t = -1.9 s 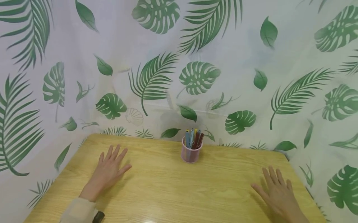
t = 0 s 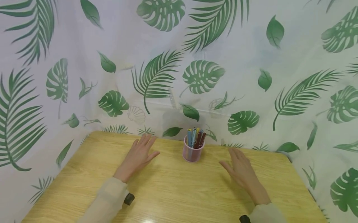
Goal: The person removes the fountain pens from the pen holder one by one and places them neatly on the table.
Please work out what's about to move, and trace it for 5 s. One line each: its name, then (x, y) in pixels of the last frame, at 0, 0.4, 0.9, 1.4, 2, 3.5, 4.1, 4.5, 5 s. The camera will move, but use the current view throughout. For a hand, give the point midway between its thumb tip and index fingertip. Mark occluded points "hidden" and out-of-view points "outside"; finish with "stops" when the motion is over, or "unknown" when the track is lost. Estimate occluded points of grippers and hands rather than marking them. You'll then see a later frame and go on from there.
pink pen holder: (193, 151) (193, 151) (193, 151) (193, 151) (193, 151) (185, 165) (178, 172) (173, 177) (168, 179)
dark red fountain pen: (201, 143) (201, 143) (201, 143) (201, 143) (201, 143) (193, 155) (186, 162) (182, 166) (177, 168)
blue fountain pen: hidden hidden hidden hidden hidden (192, 149) (185, 155) (181, 158) (176, 160)
left hand: (165, 141) (174, 139) (182, 137) (188, 135) (192, 136) (185, 147) (178, 153) (173, 157) (169, 160)
right hand: (227, 151) (219, 147) (213, 143) (207, 140) (204, 138) (198, 151) (191, 157) (187, 161) (182, 163)

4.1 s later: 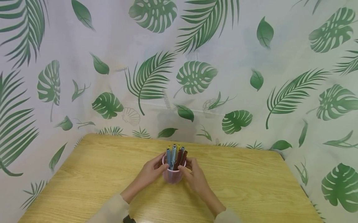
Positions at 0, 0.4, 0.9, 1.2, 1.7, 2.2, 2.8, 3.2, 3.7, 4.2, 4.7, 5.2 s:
pink pen holder: (173, 172) (168, 177) (164, 180) (162, 181) stops
dark red fountain pen: (182, 162) (177, 166) (173, 168) (171, 169) (169, 170) (170, 170) (170, 169) (175, 163) (194, 161) (190, 180) (185, 184) (182, 189)
blue fountain pen: (181, 155) (176, 158) (172, 161) (170, 162) stops
left hand: (174, 154) (169, 157) (165, 160) (163, 161) stops
right hand: (187, 157) (182, 161) (178, 163) (176, 164) (175, 164) (175, 160) (178, 158) (185, 152) (201, 148) (197, 163) (192, 167) (191, 168)

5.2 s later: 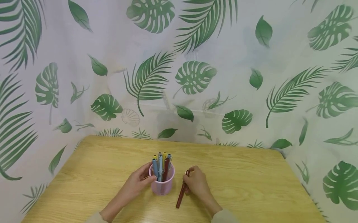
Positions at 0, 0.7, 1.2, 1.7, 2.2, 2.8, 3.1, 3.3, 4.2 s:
right hand: (192, 169) (190, 171) (190, 171) (190, 167) (188, 161) (179, 154) (178, 153) (177, 153) (175, 157)

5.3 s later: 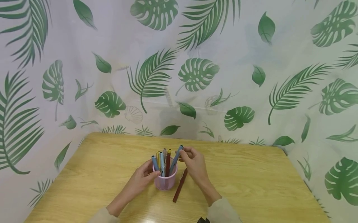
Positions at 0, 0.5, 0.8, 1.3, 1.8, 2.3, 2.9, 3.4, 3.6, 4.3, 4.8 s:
blue fountain pen: (175, 160) (178, 158) (179, 156) (186, 154) (192, 153) (199, 153) (207, 157) (208, 165) (206, 169) (199, 177) (196, 182)
right hand: (185, 147) (190, 145) (192, 145) (199, 142) (205, 141) (211, 140) (217, 143) (217, 150) (215, 154) (208, 160) (205, 163)

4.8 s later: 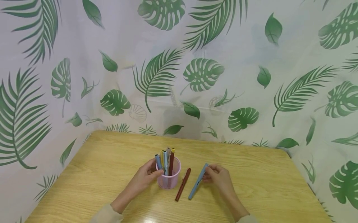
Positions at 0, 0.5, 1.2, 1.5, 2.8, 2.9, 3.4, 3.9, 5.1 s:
blue fountain pen: (199, 181) (196, 185) (193, 187) (192, 187) (188, 185) stops
right hand: (208, 163) (206, 165) (202, 167) (202, 167) (197, 158) (195, 157) (188, 152) (182, 150) (180, 152)

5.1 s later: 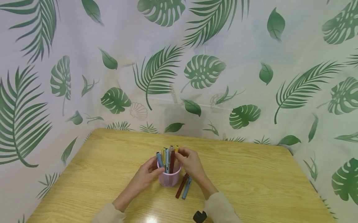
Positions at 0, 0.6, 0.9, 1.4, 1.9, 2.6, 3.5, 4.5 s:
yellow fountain pen: (176, 153) (180, 154) (182, 154) (188, 152) (197, 150) (217, 153) (228, 167) (211, 180)
right hand: (181, 150) (187, 147) (190, 146) (198, 144) (208, 141) (225, 143) (234, 154) (218, 162)

